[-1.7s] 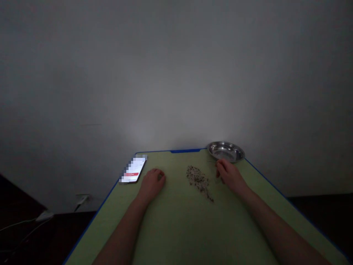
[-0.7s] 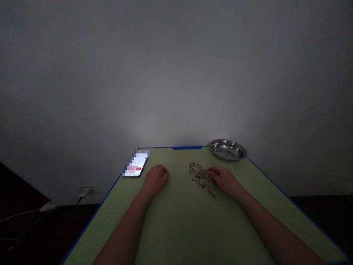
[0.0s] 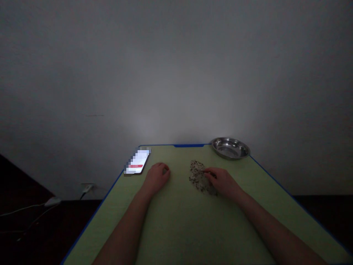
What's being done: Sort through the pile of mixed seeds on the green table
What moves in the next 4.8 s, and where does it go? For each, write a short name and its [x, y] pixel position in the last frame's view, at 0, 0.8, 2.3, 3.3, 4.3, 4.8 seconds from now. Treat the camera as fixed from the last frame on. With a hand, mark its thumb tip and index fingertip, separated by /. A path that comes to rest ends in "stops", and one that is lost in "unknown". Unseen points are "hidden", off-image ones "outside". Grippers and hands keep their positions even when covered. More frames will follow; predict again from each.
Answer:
clear plastic protractor: [205, 180] [203, 182] [212, 203] [199, 194] [200, 191] [201, 189]
left hand: [168, 171]/[168, 171] [168, 171]/[169, 171] [168, 172]/[169, 172] [169, 172]/[169, 171] [164, 167]/[163, 164] [159, 162]/[155, 155]
right hand: [206, 174]/[201, 173] [206, 177]/[201, 177] [209, 195]/[210, 198] [199, 188]/[200, 191] [200, 185]/[201, 188] [201, 184]/[202, 188]

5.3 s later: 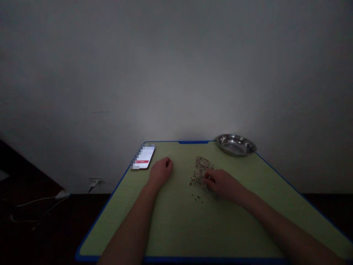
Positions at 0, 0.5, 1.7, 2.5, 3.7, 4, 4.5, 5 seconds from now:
clear plastic protractor: [206, 185] [207, 181] [202, 183] [201, 183] [209, 177] [207, 182] [204, 173] [225, 190]
right hand: [205, 180]/[206, 183] [207, 175]/[208, 178] [201, 179]/[202, 181] [200, 179]/[200, 181] [210, 174]/[211, 176] [206, 178]/[208, 182] [204, 167]/[206, 171] [224, 185]/[225, 188]

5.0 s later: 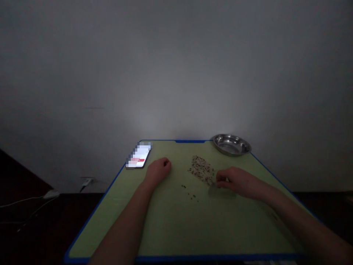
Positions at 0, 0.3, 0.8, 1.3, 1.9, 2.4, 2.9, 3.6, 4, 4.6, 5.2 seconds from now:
clear plastic protractor: [220, 189] [206, 177] [200, 175] [188, 190] [207, 196] [199, 197] [197, 223] [200, 241] [202, 243] [232, 177] [231, 179]
right hand: [219, 184]/[221, 187] [205, 173]/[207, 174] [202, 172]/[202, 173] [192, 190]/[190, 194] [212, 199]/[207, 200] [200, 192]/[196, 194] [194, 214]/[191, 216] [200, 232]/[195, 237] [202, 238]/[199, 240] [234, 176]/[237, 181] [233, 176]/[234, 181]

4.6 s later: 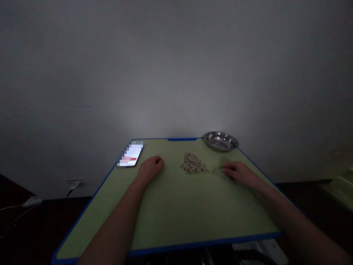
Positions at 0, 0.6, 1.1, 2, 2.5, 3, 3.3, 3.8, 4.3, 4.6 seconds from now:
clear plastic protractor: [222, 172] [220, 174] [219, 173] [203, 200] [201, 223] [201, 231] [201, 234] [212, 210] stops
left hand: [161, 161]/[161, 164] [161, 161]/[161, 165] [162, 161]/[161, 165] [162, 161]/[162, 165] [162, 161]/[162, 165] [162, 161]/[162, 164] [162, 161]/[162, 165] [162, 156]/[162, 155] unknown
right hand: [223, 171]/[226, 175] [222, 171]/[224, 176] [220, 170]/[219, 173] [202, 193]/[200, 196] [199, 215]/[198, 219] [200, 224]/[198, 228] [201, 227]/[199, 231] [211, 203]/[210, 206] stops

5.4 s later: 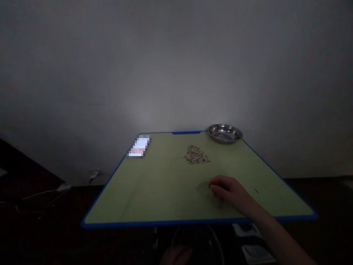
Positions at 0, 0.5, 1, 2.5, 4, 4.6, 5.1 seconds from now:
clear plastic protractor: [210, 192] [203, 146] [196, 155] [212, 173] [198, 168] [197, 168] [195, 163]
left hand: [181, 260]/[188, 245] [171, 155]/[171, 155] stops
right hand: [211, 187]/[210, 189] [205, 145]/[202, 145] [198, 155]/[195, 156] [214, 171]/[209, 173] [199, 164]/[198, 167] [197, 163]/[196, 166] [197, 160]/[196, 163]

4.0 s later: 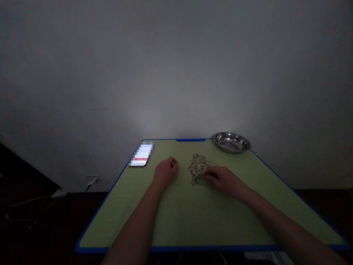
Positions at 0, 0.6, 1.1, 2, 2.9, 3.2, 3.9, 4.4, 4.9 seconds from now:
clear plastic protractor: [206, 180] [204, 180] [202, 175] [203, 175] [207, 176] [206, 180] [197, 179] [198, 193] [202, 212]
right hand: [207, 176]/[205, 179] [204, 174]/[203, 177] [204, 171]/[203, 174] [205, 172]/[203, 174] [208, 172]/[208, 176] [208, 174]/[206, 178] [198, 174]/[198, 176] [197, 187]/[195, 190] [200, 205]/[199, 207]

